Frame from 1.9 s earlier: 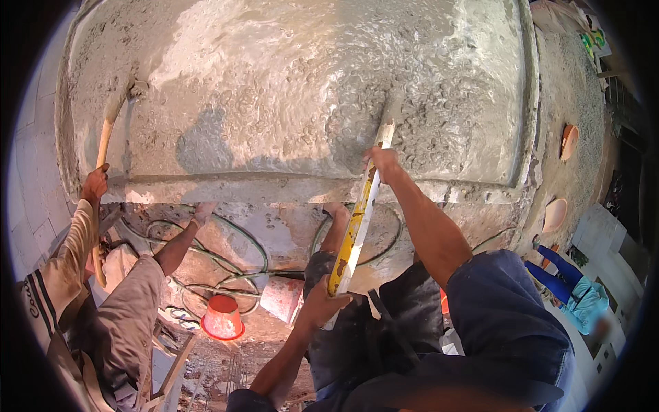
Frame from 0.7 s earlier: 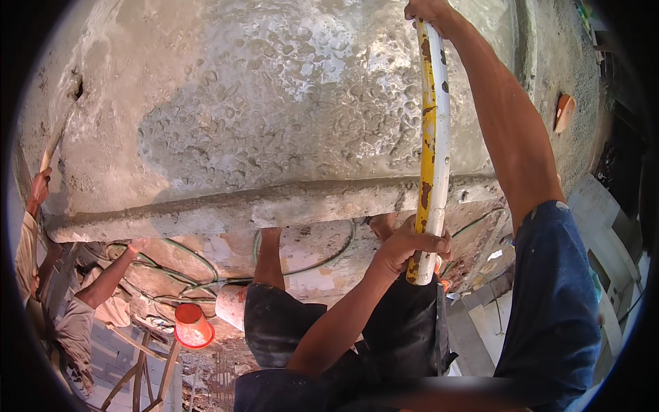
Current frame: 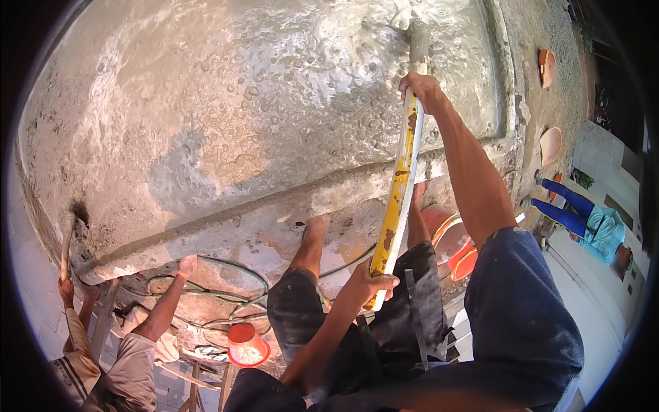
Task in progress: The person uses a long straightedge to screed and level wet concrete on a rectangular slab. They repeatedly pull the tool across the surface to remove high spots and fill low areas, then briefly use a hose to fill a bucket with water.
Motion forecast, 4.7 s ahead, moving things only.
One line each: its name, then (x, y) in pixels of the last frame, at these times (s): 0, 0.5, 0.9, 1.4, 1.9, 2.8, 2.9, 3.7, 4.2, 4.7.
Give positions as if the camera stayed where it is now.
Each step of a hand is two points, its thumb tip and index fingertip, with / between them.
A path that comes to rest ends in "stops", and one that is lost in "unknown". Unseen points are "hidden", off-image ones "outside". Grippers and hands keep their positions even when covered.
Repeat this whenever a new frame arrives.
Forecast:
hoe with yellow and white handle: (409, 144) (338, 210) (347, 199) (470, 77) (450, 99) (344, 221) (334, 229) (497, 86) (497, 92) (439, 152)
left hand: (395, 279)/(391, 267) (318, 356)/(314, 338) (334, 361)/(321, 354) (482, 186)/(475, 183) (460, 224)/(450, 219) (351, 364)/(342, 354) (362, 366)/(349, 360) (512, 178)/(504, 177) (502, 183)/(497, 180) (427, 274)/(423, 267)
right hand: (402, 82)/(402, 87) (340, 150)/(337, 151) (332, 165)/(332, 169) (448, 25)/(448, 30) (429, 50)/(429, 48) (328, 172)/(333, 172) (312, 180)/(315, 180) (480, 35)/(477, 35) (483, 33)/(481, 37) (434, 106)/(435, 102)

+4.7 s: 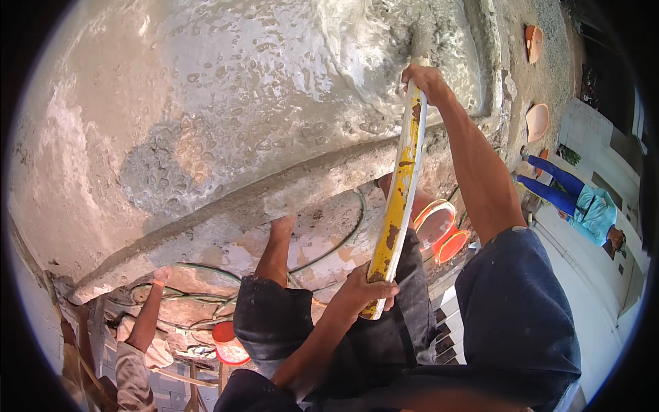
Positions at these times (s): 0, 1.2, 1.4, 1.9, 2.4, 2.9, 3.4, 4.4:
hoe with yellow and white handle: (412, 139) (377, 127) (463, 85) (489, 105) (440, 162) (325, 213) (349, 201) (488, 136)
left hand: (397, 290)/(394, 278) (368, 295)/(354, 296) (451, 214)/(442, 202) (491, 221)/(484, 212) (406, 296)/(387, 281) (230, 326)/(219, 314) (334, 356)/(320, 355) (474, 264)/(463, 254)
right hand: (407, 83)/(408, 79) (363, 68)/(362, 72) (448, 16)/(447, 17) (470, 54)/(467, 50) (438, 102)/(435, 107) (344, 162)/(341, 163) (331, 136)/(332, 140) (474, 90)/(472, 93)

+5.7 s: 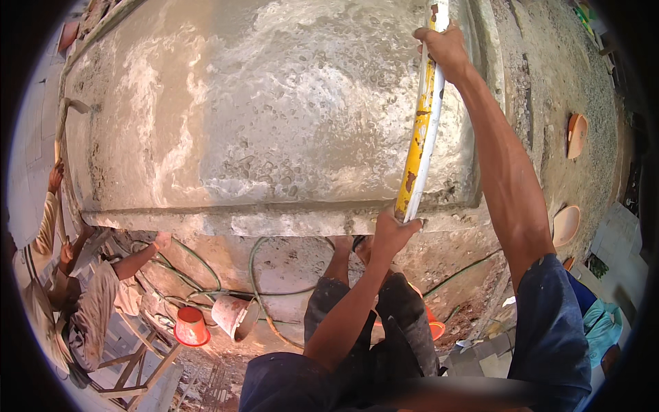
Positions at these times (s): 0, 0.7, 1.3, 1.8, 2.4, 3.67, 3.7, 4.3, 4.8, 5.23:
hoe with yellow and white handle: (429, 93) (389, 221) (240, 121) (351, 175) (441, 220) (382, 88) (388, 92) (466, 211) (454, 251) (451, 155)
left hand: (417, 224)/(406, 215) (408, 344)/(400, 334) (273, 120)/(246, 126) (366, 177)/(344, 181) (487, 247)/(481, 244) (382, 97)/(353, 89) (389, 105)/(361, 96) (468, 194)/(452, 193) (498, 260)/(494, 259) (462, 142)/(456, 145)
right hand: (415, 32)/(426, 32) (376, 192)/(383, 191) (321, 257)/(323, 242) (430, 270)/(427, 265) (494, 317)/(493, 303) (423, 211)/(421, 208) (430, 218)/(428, 215) (501, 296)/(496, 285) (508, 321)/(508, 310) (489, 275)/(490, 261)

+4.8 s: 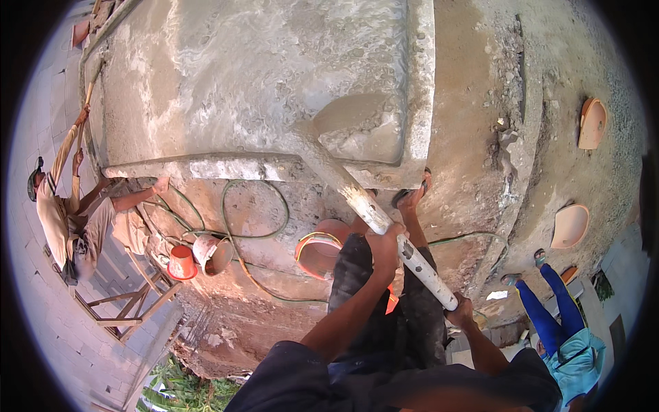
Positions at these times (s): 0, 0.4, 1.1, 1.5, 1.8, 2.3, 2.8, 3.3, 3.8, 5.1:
hoe with yellow and white handle: (369, 209) (337, 104) (340, 5) (388, 30) (399, 87) (438, 147) (354, 89) (343, 63) (449, 103) (403, 106)
left hand: (400, 225)/(398, 223) (343, 90)/(340, 94) outside (378, 7)/outside (396, 61)/(366, 51) (429, 189)/(417, 177) (362, 101)/(356, 102) (317, 36)/(291, 44) (444, 91)/(417, 99) (527, 174)/(511, 181)
right hand: (445, 310)/(448, 297) (396, 242)/(405, 227) (375, 71)/(380, 70) (427, 116)/(426, 119) (426, 203)/(427, 204) (425, 277)/(434, 267) (424, 212)/(431, 203) (409, 144)/(413, 138) (527, 184)/(528, 192) (369, 100)/(369, 97)

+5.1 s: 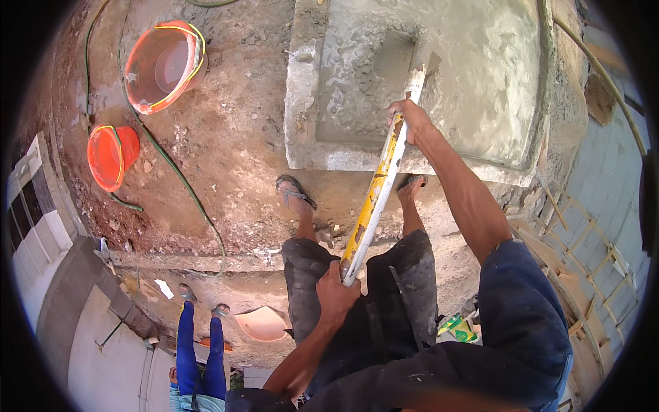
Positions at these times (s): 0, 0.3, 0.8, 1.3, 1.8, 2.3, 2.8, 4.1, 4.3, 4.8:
hoe with yellow and white handle: (394, 146) (452, 108) (497, 144) (475, 176) (396, 202) (434, 87) (396, 122) (398, 140) (429, 160) (498, 153)
left hand: (355, 279)/(341, 266) (409, 205)/(397, 188) (487, 217)/(481, 215) (447, 270)/(438, 266) (329, 326)/(316, 314) (416, 194)/(402, 188) (390, 228)/(379, 219) (430, 254)/(426, 255) (460, 260)/(452, 262) (466, 272)/(455, 262)
right hand: (389, 109)/(390, 109) (456, 60)/(457, 61) (492, 115)/(494, 114) (471, 148)/(473, 151) (394, 187)/(394, 186) (426, 45)/(429, 45) (385, 88)/(394, 86) (374, 105)/(379, 102) (406, 132)/(401, 128) (492, 164)/(492, 159)

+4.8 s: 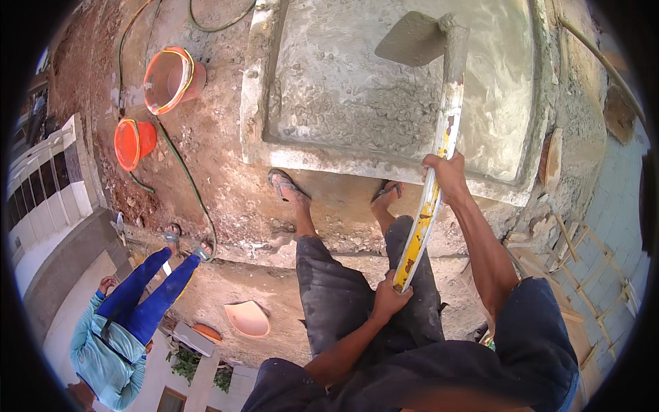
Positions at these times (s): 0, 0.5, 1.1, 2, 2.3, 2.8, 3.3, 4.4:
hoe with yellow and white handle: (445, 149) (303, 142) (368, 194) (302, 182) (289, 205) (337, 63) (341, 127) (403, 62)
left hand: (411, 287)/(401, 274) (302, 249)/(300, 245) (394, 312)/(384, 305) (237, 262)/(236, 247) (208, 289)/(199, 277) (301, 141)/(292, 139) (294, 223)/(286, 213) (339, 151)/(332, 137)
right hand: (424, 158)/(429, 155) (299, 116)/(309, 119) (352, 179)/(356, 179) (308, 162)/(312, 163) (269, 204)/(268, 208) (346, 30)/(367, 35) (331, 128)/(336, 130) (394, 58)/(407, 67)

